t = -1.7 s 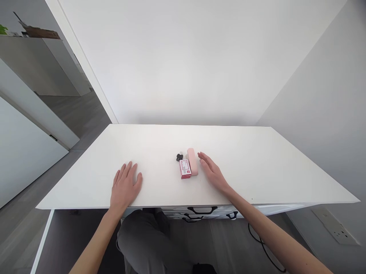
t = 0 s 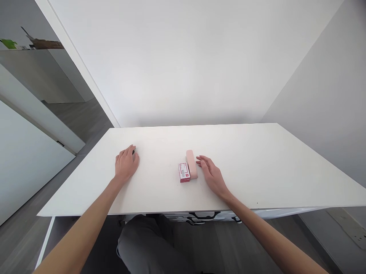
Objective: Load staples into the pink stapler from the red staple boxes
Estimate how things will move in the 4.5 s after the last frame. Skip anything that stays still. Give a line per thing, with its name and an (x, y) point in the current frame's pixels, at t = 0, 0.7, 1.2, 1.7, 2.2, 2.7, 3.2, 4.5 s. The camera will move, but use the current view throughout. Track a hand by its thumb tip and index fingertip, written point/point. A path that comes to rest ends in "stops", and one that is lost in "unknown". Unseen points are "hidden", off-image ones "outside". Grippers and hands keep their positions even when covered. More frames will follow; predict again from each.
black binder clips: (134, 152) (124, 152) (128, 153) stops
red and white staple box: (185, 177) (185, 177) (185, 177) (186, 178) (151, 172) (136, 185) stops
red and white staple box: (184, 174) (184, 174) (184, 174) (185, 172) (148, 164) (118, 168) (114, 172) hidden
red and white staple box: (184, 170) (184, 170) (184, 170) (185, 169) (146, 161) (116, 165) (112, 170) (119, 171)
left hand: (136, 154)/(136, 147) (128, 155)/(124, 150) (150, 165)/(146, 154) (190, 184)/(186, 156) (157, 169)/(142, 152) (131, 168)/(109, 159) (124, 172)/(104, 161) (149, 168)/(145, 158)
right hand: (202, 161)/(198, 157) (202, 162)/(197, 157) (202, 162)/(198, 157) (201, 162)/(198, 157) (202, 163)/(198, 158) (202, 163)/(198, 159) (202, 163)/(198, 159) (192, 173)/(193, 160)

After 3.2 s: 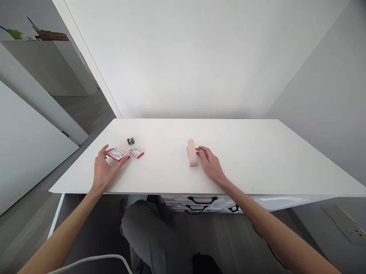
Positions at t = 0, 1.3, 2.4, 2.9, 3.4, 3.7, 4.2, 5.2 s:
pink stapler: (192, 152) (192, 151) (189, 161) (191, 162) (201, 162) (208, 163) (208, 166) (201, 167)
red and white staple box: (118, 156) hidden (131, 150) stops
left hand: (128, 156)/(109, 145) (151, 154)/(147, 146) (187, 164)/(182, 168) (193, 166)/(189, 166) (199, 166)/(197, 164) (204, 165)/(202, 164) (207, 166)/(210, 169) (208, 171)/(207, 166)
right hand: (201, 151)/(197, 148) (191, 159)/(193, 148) (188, 165)/(189, 160) (193, 162)/(195, 157) (209, 158)/(208, 155) (218, 163)/(219, 156) (220, 168)/(220, 162) (218, 170)/(218, 164)

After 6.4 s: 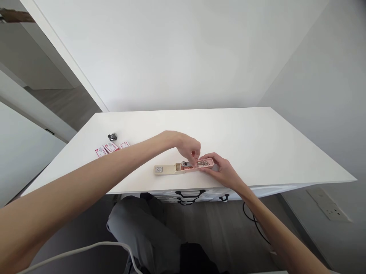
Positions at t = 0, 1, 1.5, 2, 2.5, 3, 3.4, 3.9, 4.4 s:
pink stapler: (184, 166) (198, 149) (196, 147) stops
red and white staple box: (125, 145) (125, 145) (125, 145) (126, 149) (127, 153) (153, 165) (158, 169) (161, 169) (161, 170)
left hand: (196, 169)/(192, 167) (192, 141)/(190, 148) (173, 149)/(176, 156) (140, 150)/(139, 146) (121, 154)/(134, 151) (155, 170)/(160, 156) (162, 174)/(162, 156) (165, 174)/(166, 157) (159, 167)/(155, 155)
right hand: (201, 168)/(201, 160) (207, 153)/(211, 147) (175, 158)/(179, 156) (170, 163)/(173, 165) (172, 167)/(174, 169) (172, 168)/(174, 171) (171, 170)/(173, 174) (171, 170)/(173, 171) (165, 166)/(166, 168)

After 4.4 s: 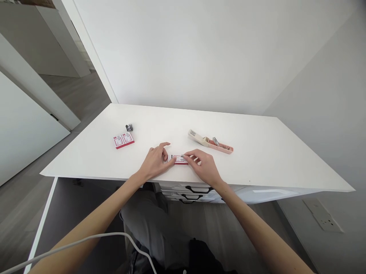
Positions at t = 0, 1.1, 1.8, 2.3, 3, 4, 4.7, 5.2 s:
pink stapler: (210, 142) (210, 142) (210, 142) (210, 142) (210, 142) (202, 147) (191, 161) (187, 165)
red and white staple box: (180, 159) (176, 159) (181, 160) (180, 163) (126, 150) stops
left hand: (175, 157)/(171, 146) (169, 155)/(171, 147) (172, 157)/(173, 150) (178, 169)/(179, 157) (126, 155)/(121, 148) (174, 156)/(171, 149) (184, 163)/(181, 162) (184, 167)/(179, 168)
right hand: (185, 156)/(184, 158) (175, 162)/(173, 162) (184, 165)/(185, 159) (183, 167)/(183, 161) (195, 162)/(192, 156) (217, 153)/(216, 150) (203, 157)/(202, 154) (191, 161)/(192, 158)

